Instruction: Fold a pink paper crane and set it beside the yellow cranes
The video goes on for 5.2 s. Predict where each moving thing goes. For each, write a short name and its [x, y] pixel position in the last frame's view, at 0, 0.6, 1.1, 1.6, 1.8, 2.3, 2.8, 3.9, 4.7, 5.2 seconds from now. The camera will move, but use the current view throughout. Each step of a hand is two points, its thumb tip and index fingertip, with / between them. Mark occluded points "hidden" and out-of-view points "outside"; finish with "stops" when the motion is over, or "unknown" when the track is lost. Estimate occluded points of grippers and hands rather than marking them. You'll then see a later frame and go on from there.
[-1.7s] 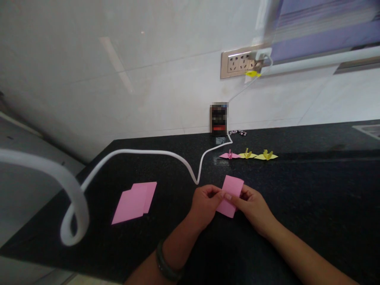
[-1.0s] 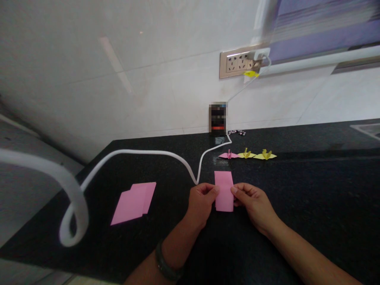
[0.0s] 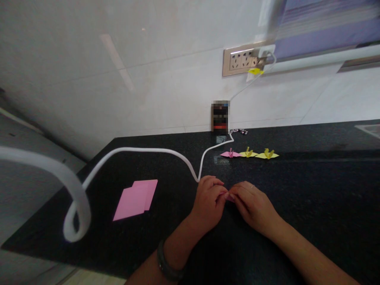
folded pink origami paper: [229, 196] [227, 193] [227, 193] [231, 204] [230, 204] [227, 193] [230, 206] [221, 198] [223, 191] [223, 193]
left hand: [226, 194]/[230, 194] [211, 183]/[215, 181] [217, 186]/[218, 188] [220, 189]/[222, 191] [222, 190]/[223, 193] [227, 194]/[230, 188] [230, 195]/[231, 203] [220, 185]/[224, 186] [228, 189]/[233, 189] [227, 190]/[232, 190]
right hand: [235, 197]/[229, 198] [238, 193]/[234, 194] [239, 193]/[234, 194] [238, 193]/[235, 184] [232, 197]/[231, 204] [235, 189]/[233, 195] [235, 190]/[233, 193] [233, 203]/[222, 199] [232, 193]/[234, 198] [234, 191]/[234, 195]

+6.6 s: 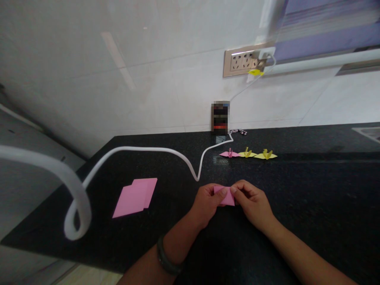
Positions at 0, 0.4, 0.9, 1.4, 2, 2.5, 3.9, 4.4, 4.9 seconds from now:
folded pink origami paper: [224, 196] [226, 200] [218, 193] [218, 194] [228, 200] [223, 194] [236, 198] [234, 189] [232, 198]
left hand: [227, 190]/[230, 191] [226, 193]/[226, 197] [219, 186]/[219, 189] [219, 186]/[218, 189] [228, 194]/[228, 201] [222, 188]/[223, 195] [230, 199]/[230, 204] [226, 192]/[227, 197] [223, 189]/[228, 187]
right hand: [234, 189]/[233, 196] [232, 190]/[231, 195] [228, 203]/[227, 196] [226, 204]/[226, 203] [233, 190]/[230, 195] [232, 191]/[229, 198] [238, 190]/[235, 192] [230, 194]/[227, 190] [231, 202]/[229, 204]

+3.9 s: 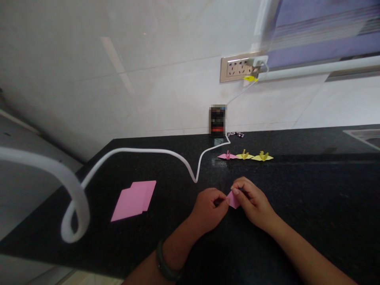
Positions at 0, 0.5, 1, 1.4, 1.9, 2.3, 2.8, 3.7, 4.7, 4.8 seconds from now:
folded pink origami paper: [234, 199] [232, 190] [230, 199] [230, 200] [230, 199] [230, 198] [227, 197] [228, 196] [234, 200] [234, 201]
left hand: [229, 200]/[229, 205] [224, 194]/[226, 198] [221, 191]/[226, 188] [222, 194]/[226, 190] [221, 192]/[225, 193] [220, 191]/[224, 192] [223, 193]/[222, 195] [219, 186]/[223, 190] [229, 201]/[223, 213] [229, 201]/[223, 214]
right hand: [236, 191]/[233, 193] [228, 195]/[226, 191] [230, 203]/[227, 205] [230, 204]/[229, 207] [230, 203]/[227, 205] [229, 201]/[227, 203] [225, 201]/[221, 202] [226, 200]/[222, 200] [229, 196]/[230, 197] [229, 194]/[230, 197]

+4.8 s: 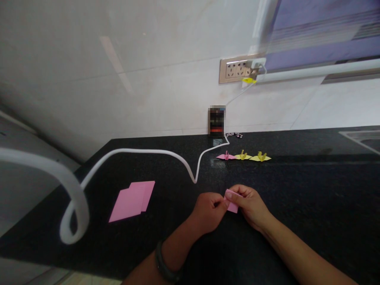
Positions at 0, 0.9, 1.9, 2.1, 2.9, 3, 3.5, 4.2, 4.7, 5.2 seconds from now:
folded pink origami paper: [233, 201] [224, 192] [226, 206] [217, 198] [224, 197] [226, 202] [230, 203] [221, 191] [225, 191] [228, 197]
left hand: [228, 201]/[222, 214] [220, 191]/[220, 205] [223, 195]/[220, 208] [215, 188]/[212, 201] [219, 191]/[218, 201] [222, 194]/[220, 205] [223, 195]/[221, 205] [213, 186]/[213, 196] [216, 188]/[215, 199] [221, 192]/[220, 201]
right hand: [228, 194]/[229, 197] [244, 179]/[238, 180] [227, 197]/[227, 205] [234, 190]/[238, 198] [229, 193]/[232, 202] [228, 193]/[227, 197] [228, 192]/[228, 198] [230, 191]/[232, 199] [226, 194]/[229, 201] [231, 189]/[230, 195]

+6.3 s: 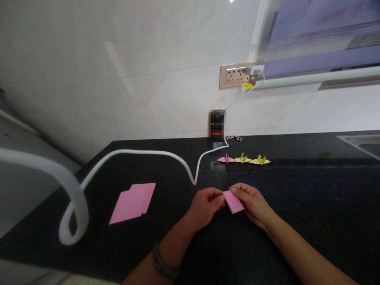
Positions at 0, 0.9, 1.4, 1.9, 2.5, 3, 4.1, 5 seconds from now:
folded pink origami paper: [233, 201] [233, 202] [234, 202] [233, 202] [222, 200] [225, 196] [220, 203] [213, 200]
left hand: [225, 197]/[227, 198] [224, 199]/[226, 200] [224, 198]/[227, 200] [224, 200]/[225, 193] [217, 194]/[220, 199] [220, 195]/[221, 195] [219, 193]/[222, 198] [215, 189]/[217, 191]
right hand: [233, 190]/[231, 192] [233, 189]/[231, 192] [233, 189]/[232, 193] [233, 189]/[232, 193] [231, 209]/[224, 186] [229, 194]/[228, 198] [230, 198]/[222, 189] [228, 208]/[218, 195]

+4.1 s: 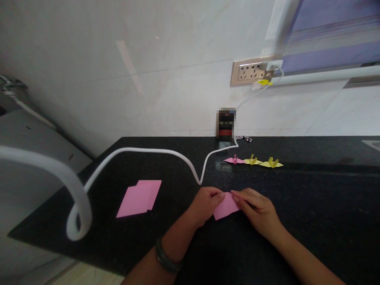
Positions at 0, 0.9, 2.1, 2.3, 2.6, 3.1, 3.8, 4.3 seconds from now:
folded pink origami paper: [227, 206] [219, 202] stops
left hand: [226, 195]/[229, 201] [222, 191]/[224, 193] [221, 189]/[222, 193] [219, 184]/[221, 195] [223, 191]/[223, 195] [223, 190]/[223, 195] [223, 191]/[223, 195] [225, 194]/[224, 196]
right hand: [238, 201]/[230, 191] [235, 211]/[225, 197] [236, 208]/[225, 199] stops

